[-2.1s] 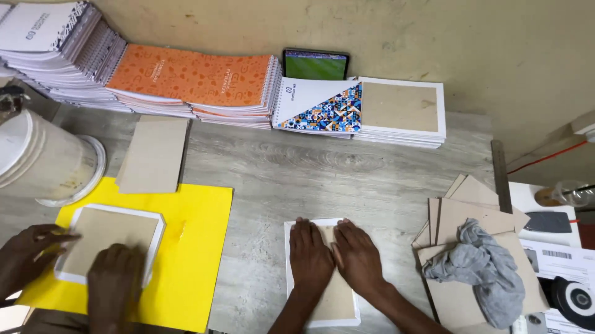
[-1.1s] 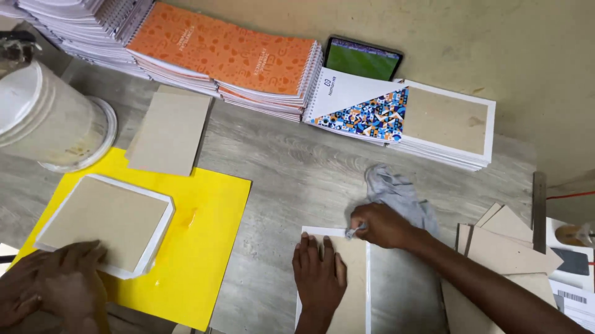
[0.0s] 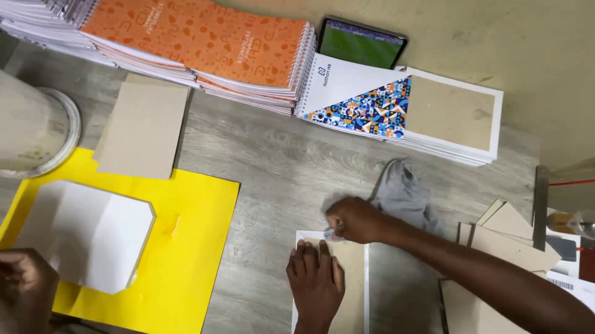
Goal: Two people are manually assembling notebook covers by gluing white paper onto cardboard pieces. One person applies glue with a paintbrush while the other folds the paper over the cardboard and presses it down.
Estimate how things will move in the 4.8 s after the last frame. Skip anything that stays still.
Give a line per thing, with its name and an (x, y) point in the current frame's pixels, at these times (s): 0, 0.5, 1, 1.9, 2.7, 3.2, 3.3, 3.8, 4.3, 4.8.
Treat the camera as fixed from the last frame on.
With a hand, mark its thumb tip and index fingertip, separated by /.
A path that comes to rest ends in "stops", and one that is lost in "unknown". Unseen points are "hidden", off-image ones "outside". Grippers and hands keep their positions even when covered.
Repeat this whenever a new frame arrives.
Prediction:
cardboard cover wrapped in white paper: (332, 288) (336, 290) (333, 291) (337, 297) (326, 264) (370, 309) (367, 317) outside outside outside
gray cloth rag: (402, 198) (386, 203) (381, 203) (458, 229) (482, 248) stops
left hand: (333, 259)/(322, 242) (336, 258)/(309, 230) (335, 255)/(307, 235) (327, 269)/(305, 246) (304, 277)/(309, 267) outside outside (426, 325)/(437, 333) (435, 325)/(424, 329) (397, 298)/(400, 306)
right hand: (334, 239)/(341, 234) (330, 232)/(334, 224) (316, 234)/(326, 227) (420, 246)/(403, 228) (391, 307)/(382, 288) (426, 298)/(409, 304) (424, 299)/(412, 309) (428, 322)/(392, 308) (421, 317)/(391, 313) (409, 309)/(385, 293)

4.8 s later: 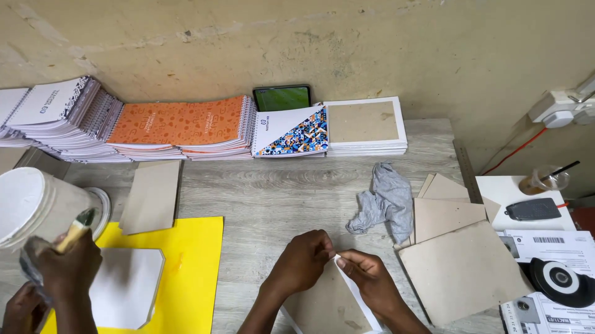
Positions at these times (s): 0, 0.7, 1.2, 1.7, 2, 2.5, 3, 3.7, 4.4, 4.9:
cardboard cover wrapped in white paper: (327, 302) (329, 302) (330, 303) (336, 296) (325, 295) (325, 302) (314, 308) (302, 311) (305, 307) (320, 300)
left hand: (328, 253)/(329, 258) (342, 255)/(335, 261) (341, 255)/(336, 262) (313, 254)/(316, 246) (290, 280)/(292, 286) (307, 275)/(299, 296) (299, 276)/(289, 300) (280, 265)/(272, 286) (273, 266)/(283, 274) (303, 267)/(298, 275)
right hand: (338, 260)/(326, 257) (347, 256)/(335, 264) (345, 260)/(334, 257) (352, 253)/(347, 256) (358, 247)/(356, 253) (287, 282)/(289, 282) (292, 274)/(294, 282) (288, 271)/(280, 264) (319, 243)/(312, 235) (291, 260)/(293, 261)

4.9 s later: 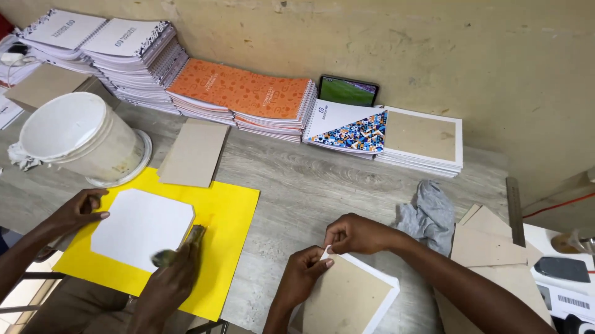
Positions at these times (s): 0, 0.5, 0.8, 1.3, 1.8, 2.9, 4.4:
cardboard cover wrapped in white paper: (346, 297) (331, 288) (322, 296) (317, 298) (327, 296) (324, 274) (329, 313)
left hand: (332, 261)/(327, 267) (335, 241)/(332, 254) (334, 246)/(341, 249) (333, 250)/(335, 255) (325, 254)/(311, 267) (285, 230)/(292, 245) (333, 291)/(330, 265)
right hand: (326, 251)/(327, 252) (331, 243)/(334, 243) (332, 244)/(334, 249) (330, 251)/(336, 249) (330, 258)/(326, 254) (362, 221)/(350, 229) (388, 247)/(387, 227)

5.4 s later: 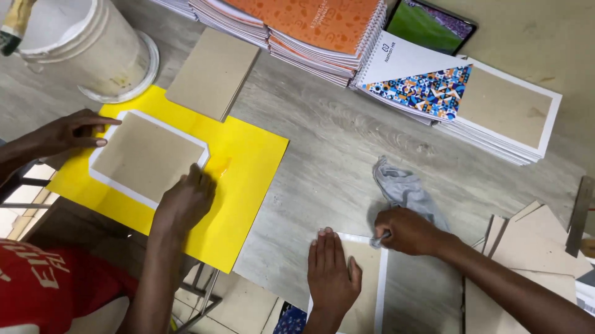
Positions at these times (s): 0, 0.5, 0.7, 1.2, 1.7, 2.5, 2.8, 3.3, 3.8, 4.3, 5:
cardboard cover wrapped in white paper: (349, 286) (346, 284) (347, 285) (347, 282) (348, 282) (352, 289) (340, 283) (467, 249) (535, 135) (522, 112) (516, 113)
gray cloth rag: (404, 195) (415, 199) (421, 201) (418, 204) (405, 202) (439, 219) (446, 241) stops
left hand: (353, 257)/(336, 232) (348, 255)/(342, 232) (354, 258)/(352, 231) (352, 258)/(347, 237) (346, 260)/(343, 244) (340, 276)/(341, 255) (181, 184)/(197, 183) (373, 252)/(385, 236) (469, 156)/(454, 126) (457, 143)/(454, 129) (485, 144)/(470, 159)
right hand: (377, 244)/(376, 244) (380, 245)/(381, 245) (394, 245)/(396, 246) (358, 238)/(366, 236) (357, 239)/(365, 238) (409, 257)/(414, 255) (432, 300)/(416, 259) (538, 269)/(527, 241) (585, 164)/outside (560, 136)/(580, 124) outside/(580, 114)

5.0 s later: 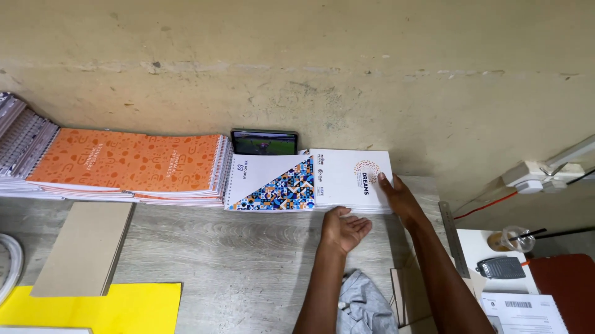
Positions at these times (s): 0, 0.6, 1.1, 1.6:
left hand: (349, 206)/(354, 217) (341, 199)/(355, 202) (343, 193)/(352, 197) (346, 190)/(355, 203)
right hand: (379, 166)/(385, 168) (389, 158)/(387, 172) (381, 179)/(390, 173) (356, 177)/(376, 166)

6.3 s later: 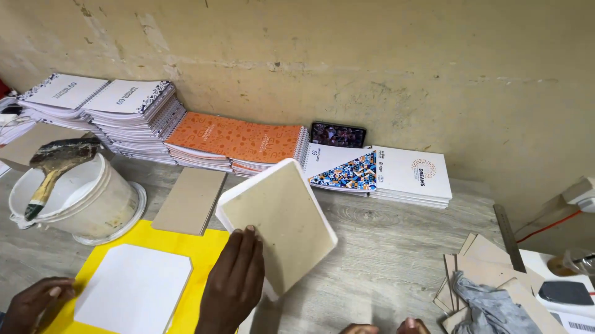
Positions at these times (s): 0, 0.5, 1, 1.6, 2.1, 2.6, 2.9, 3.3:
cardboard on white paper with clipped corners: (277, 227) (277, 227) (302, 251) (292, 242) (294, 244) (352, 303) (354, 307) (356, 308)
left hand: (262, 257)/(263, 243) (106, 175)/(114, 176) (239, 231)/(221, 216) (310, 245)/(310, 231) (291, 239)/(272, 222) (317, 288)/(298, 271) (324, 279)/(311, 265) (324, 280)/(314, 278)

